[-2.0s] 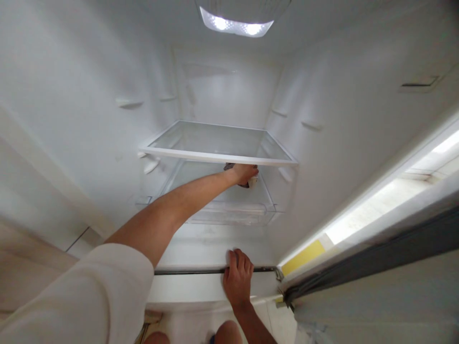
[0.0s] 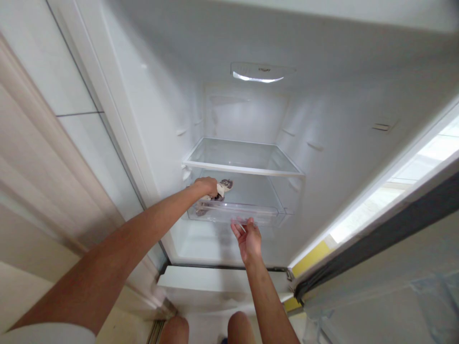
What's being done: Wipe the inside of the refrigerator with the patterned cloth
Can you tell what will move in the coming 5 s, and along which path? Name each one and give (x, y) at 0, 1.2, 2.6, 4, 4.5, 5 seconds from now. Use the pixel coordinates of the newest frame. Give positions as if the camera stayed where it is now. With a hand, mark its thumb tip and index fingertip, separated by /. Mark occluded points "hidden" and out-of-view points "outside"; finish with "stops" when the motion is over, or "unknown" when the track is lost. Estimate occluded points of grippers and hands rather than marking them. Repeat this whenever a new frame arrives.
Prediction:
patterned gray and beige cloth: (217, 191) (256, 189) (208, 187) (212, 161) stops
left hand: (213, 200)/(215, 191) (260, 193)/(265, 186) (212, 183)/(216, 180) (221, 159)/(220, 154) unknown

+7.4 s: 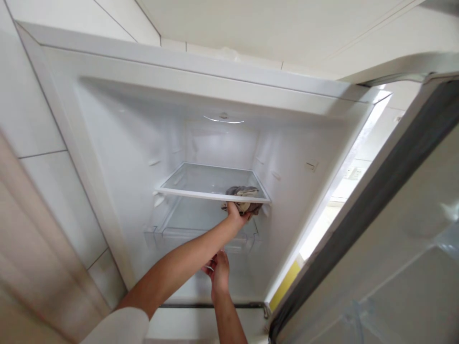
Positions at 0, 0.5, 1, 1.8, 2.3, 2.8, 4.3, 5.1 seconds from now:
patterned gray and beige cloth: hidden (220, 212) (204, 229) (191, 210) (161, 274) (213, 298) hidden (180, 191)

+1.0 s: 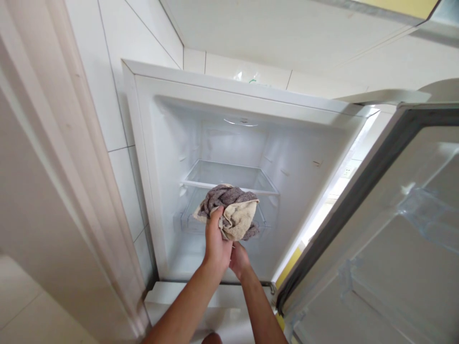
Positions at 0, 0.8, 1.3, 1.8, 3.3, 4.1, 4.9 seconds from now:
patterned gray and beige cloth: (229, 212) (222, 196) (220, 229) (257, 240) (129, 277) (222, 178) (183, 139)
left hand: (223, 207)/(224, 206) (216, 195)/(213, 192) (196, 264)/(227, 222) outside/(259, 272) outside/(128, 258) (163, 225)/(160, 205) (166, 172)/(155, 170)

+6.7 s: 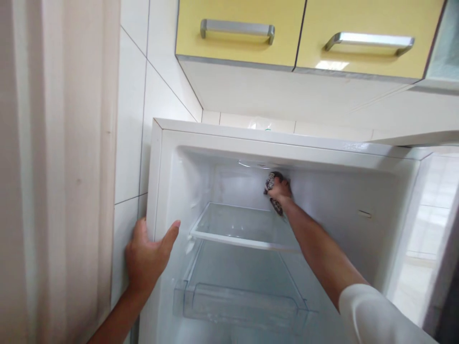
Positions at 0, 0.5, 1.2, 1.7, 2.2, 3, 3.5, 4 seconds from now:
patterned gray and beige cloth: (276, 190) (248, 199) (211, 208) (203, 223) (215, 204) (281, 211) (301, 231) (311, 196)
right hand: (268, 191)/(276, 182) (239, 192)/(250, 190) (204, 204)/(212, 195) (195, 227)/(199, 201) (210, 207)/(213, 197) (267, 215)/(273, 209) (281, 232)/(285, 227) (292, 194)/(295, 184)

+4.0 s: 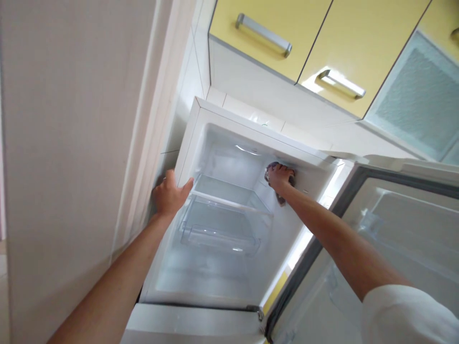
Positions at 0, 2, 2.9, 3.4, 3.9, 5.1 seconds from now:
patterned gray and beige cloth: (280, 180) (259, 166) (235, 157) (216, 149) (225, 172) hidden
left hand: (190, 180)/(175, 176) (187, 180)/(174, 176) (186, 181)/(175, 174) (188, 180)/(174, 175) (184, 179)/(174, 175) outside/(208, 335)
right hand: (268, 176)/(271, 170) (264, 163)/(269, 164) unknown

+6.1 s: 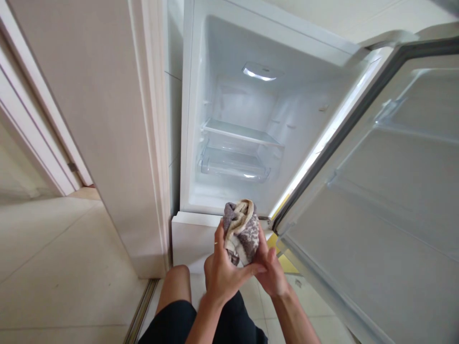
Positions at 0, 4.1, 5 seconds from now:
patterned gray and beige cloth: (241, 232) outside (157, 313)
white refrigerator door: (380, 196) (279, 120) (274, 113)
left hand: (253, 263)/(224, 223) outside (163, 333)/(146, 303)
right hand: (275, 249)/(249, 218) (238, 236)/(252, 218) (231, 184)/(217, 164)

